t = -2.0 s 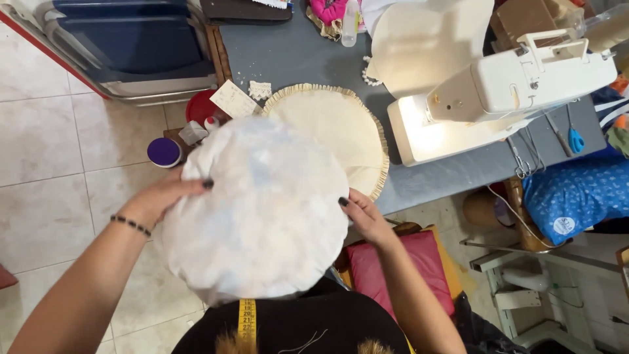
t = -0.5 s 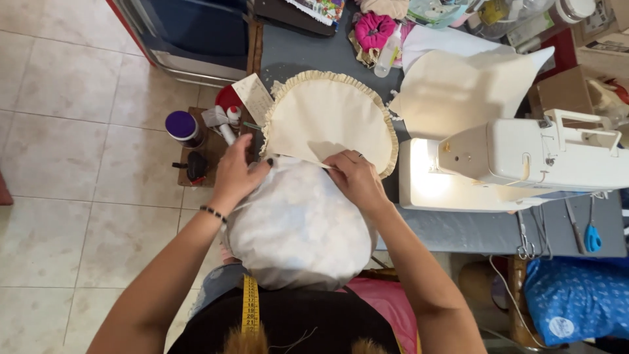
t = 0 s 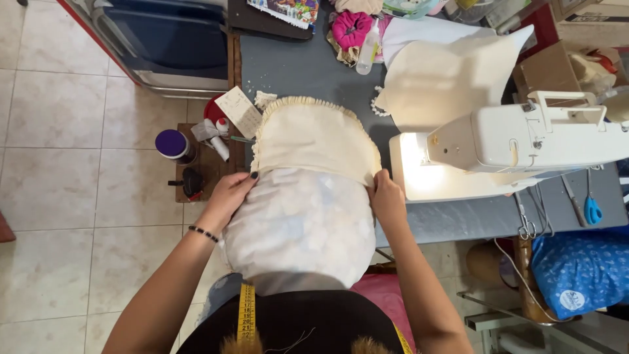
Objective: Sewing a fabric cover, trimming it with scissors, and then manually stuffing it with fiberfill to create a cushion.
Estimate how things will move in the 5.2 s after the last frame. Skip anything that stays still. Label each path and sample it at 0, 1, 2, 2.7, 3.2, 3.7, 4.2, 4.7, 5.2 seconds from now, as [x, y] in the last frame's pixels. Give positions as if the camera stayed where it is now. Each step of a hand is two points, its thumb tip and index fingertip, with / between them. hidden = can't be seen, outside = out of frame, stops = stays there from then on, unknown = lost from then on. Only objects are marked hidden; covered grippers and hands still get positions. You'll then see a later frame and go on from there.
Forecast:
white stuffed cushion insert: [300, 228] [299, 212] [308, 211] [309, 206] [306, 211] [292, 212] [304, 203] [303, 216] [308, 224]
cream ruffled cushion cover: [314, 141] [335, 133] [339, 135] [347, 137] [337, 134] [342, 145] [338, 136] [327, 130] [314, 147]
left hand: [257, 177]/[259, 182] [349, 185]/[343, 178] [335, 191]/[338, 166] [352, 232]/[353, 200] [354, 234]/[359, 198] [350, 229]/[352, 193] [280, 151]/[282, 133] [259, 171]/[262, 170] [253, 185]/[259, 184]
right hand: [368, 189]/[378, 186] [369, 191]/[376, 192] [361, 224]/[359, 222] [389, 203]/[387, 193] [370, 177]/[373, 170] [370, 213]/[372, 201] [378, 203]/[385, 203] [379, 196]/[373, 194] [378, 206]/[376, 197]

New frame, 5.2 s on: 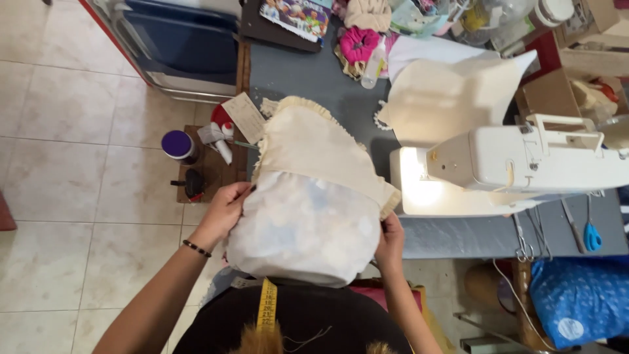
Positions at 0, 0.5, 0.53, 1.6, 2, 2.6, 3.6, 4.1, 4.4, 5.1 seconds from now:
white stuffed cushion insert: [305, 226] [312, 235] [316, 234] [318, 220] [310, 217] [308, 213] [289, 214] [290, 218] [294, 215] [317, 207]
cream ruffled cushion cover: [316, 150] [365, 173] [381, 175] [338, 99] [315, 133] [322, 134] [306, 134] [304, 134] [296, 131] [312, 102]
left hand: [254, 183]/[259, 183] [290, 246]/[295, 199] [295, 250]/[306, 210] [278, 212]/[258, 169] [270, 196]/[256, 166] [356, 220]/[355, 192] [352, 220]/[337, 200] [344, 214]/[335, 186] [338, 209]/[331, 180] [348, 209]/[339, 167]
right hand: [376, 213]/[374, 204] [422, 202]/[397, 182] [424, 199]/[399, 180] [420, 172]/[385, 167] [377, 200]/[373, 190] [371, 197]/[369, 198] [305, 143]/[298, 138] [360, 181]/[370, 157] [353, 190]/[356, 179] [375, 169]/[360, 167]

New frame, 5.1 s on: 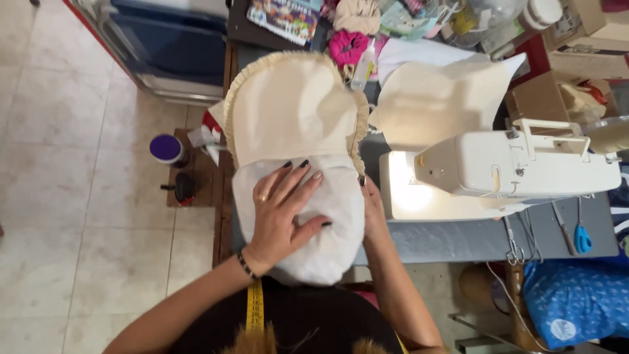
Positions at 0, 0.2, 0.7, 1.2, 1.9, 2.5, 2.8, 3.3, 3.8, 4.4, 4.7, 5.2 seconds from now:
white stuffed cushion insert: [300, 216] [300, 232] [255, 230] [258, 236] [321, 222] [331, 235] [323, 236] [320, 230] [305, 227] [306, 254] [312, 274] [313, 244]
cream ruffled cushion cover: [295, 110] [272, 111] [223, 131] [241, 136] [331, 143] [339, 150] [342, 159] [333, 151] [313, 140] [310, 170] [317, 199] [336, 157]
left hand: [329, 219]/[320, 176] [303, 233]/[299, 195] [284, 224]/[273, 199] [281, 225]/[275, 201] [336, 178]/[345, 163] [363, 173]/[363, 176] [348, 204]/[349, 200] [278, 187]/[273, 171] [253, 173]/[242, 159] [252, 217]/[249, 229] [254, 247]/[249, 260] [263, 213]/[278, 203]
right hand: [360, 177]/[345, 174] [343, 179]/[333, 173] [281, 172]/[277, 167] [312, 211]/[303, 206] [391, 232]/[388, 222] [330, 232]/[340, 198] [325, 219]/[335, 200] [375, 207]/[378, 194] [369, 214]/[370, 194] [361, 244]/[362, 239] [368, 287]/[374, 290] [362, 272]/[360, 266]

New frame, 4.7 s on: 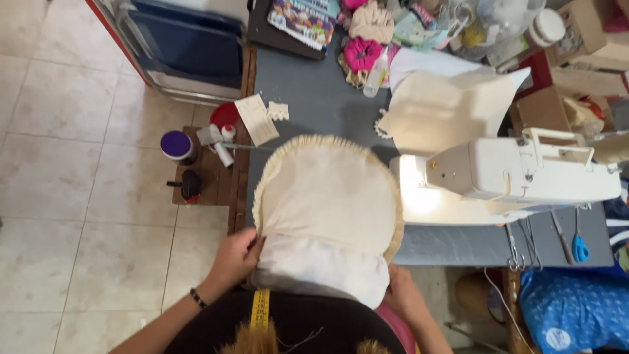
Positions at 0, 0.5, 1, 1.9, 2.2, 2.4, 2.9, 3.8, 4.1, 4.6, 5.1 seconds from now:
white stuffed cushion insert: [320, 267] [324, 238] [320, 233] [297, 240] [314, 235] [298, 239] [304, 232] [295, 233] [302, 233] [295, 223] [292, 229]
cream ruffled cushion cover: [327, 195] [349, 154] [336, 156] [323, 168] [326, 169] [323, 171] [313, 158] [315, 173] [306, 163] [300, 149] [300, 155]
left hand: [266, 239]/[260, 251] [282, 203]/[295, 194] [281, 207]/[288, 191] [279, 215]/[280, 212] [280, 224]/[274, 229] [272, 223]/[268, 224] [280, 216]/[294, 199] [333, 237]/[324, 226] [323, 231]/[316, 206] [316, 224]/[296, 174] [335, 229]/[320, 182]
right hand: [374, 282]/[379, 286] [367, 268]/[365, 263] [346, 216]/[338, 193] [297, 221]/[297, 200] [307, 195]/[316, 195] [290, 203]/[298, 199] [360, 208]/[357, 191] [351, 232]/[360, 234] [371, 211]/[367, 205] [348, 205]/[346, 198] [347, 213]/[350, 211]

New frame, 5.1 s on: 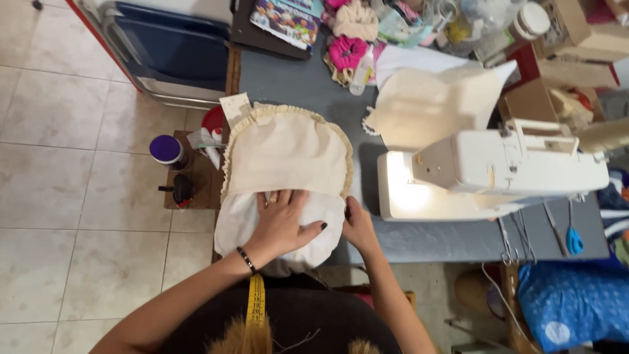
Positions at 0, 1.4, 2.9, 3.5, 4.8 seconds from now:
white stuffed cushion insert: [279, 228] [301, 224] stops
cream ruffled cushion cover: [288, 154] [312, 165] [314, 172] stops
left hand: [322, 227]/[307, 180] [321, 248]/[323, 203] [321, 227]/[320, 211] stops
right hand: [337, 211]/[340, 209] [363, 237]/[368, 231] [332, 217]/[339, 225] [335, 215]/[346, 226] [336, 214]/[348, 224]

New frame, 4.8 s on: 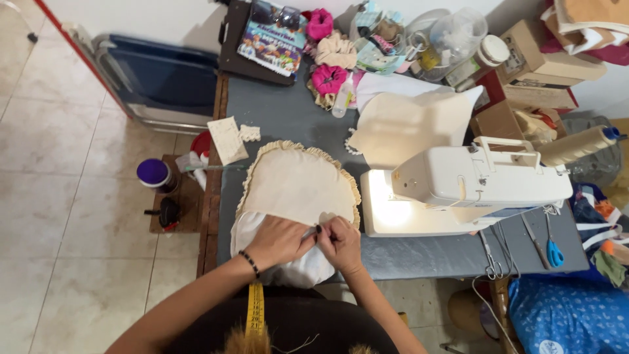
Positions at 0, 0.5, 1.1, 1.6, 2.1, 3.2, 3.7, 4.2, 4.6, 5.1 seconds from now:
white stuffed cushion insert: [283, 246] [277, 249] [280, 262] [284, 253] [289, 230] [271, 209] [280, 211] [278, 218] [274, 222] [296, 239]
cream ruffled cushion cover: [298, 187] [294, 188] [303, 217] [305, 193] [309, 187] [305, 195] [308, 189] [302, 189] [293, 192] [298, 202]
left hand: [308, 242]/[308, 225] [246, 216]/[256, 194] [246, 228]/[247, 204] [241, 255]/[251, 235] [264, 239]/[266, 247] [290, 246]/[285, 250] [304, 231]/[294, 238] [282, 244]/[272, 257] [260, 248]/[254, 255] [280, 254]/[275, 257]
right hand: [318, 229]/[330, 239] [309, 231]/[322, 221] [294, 283]/[297, 281] [320, 236]/[327, 241] [264, 263]/[257, 223] [291, 221]/[269, 201] [292, 220]/[272, 203] [282, 228]/[273, 213] [266, 231]/[259, 222] [273, 240]/[264, 229]

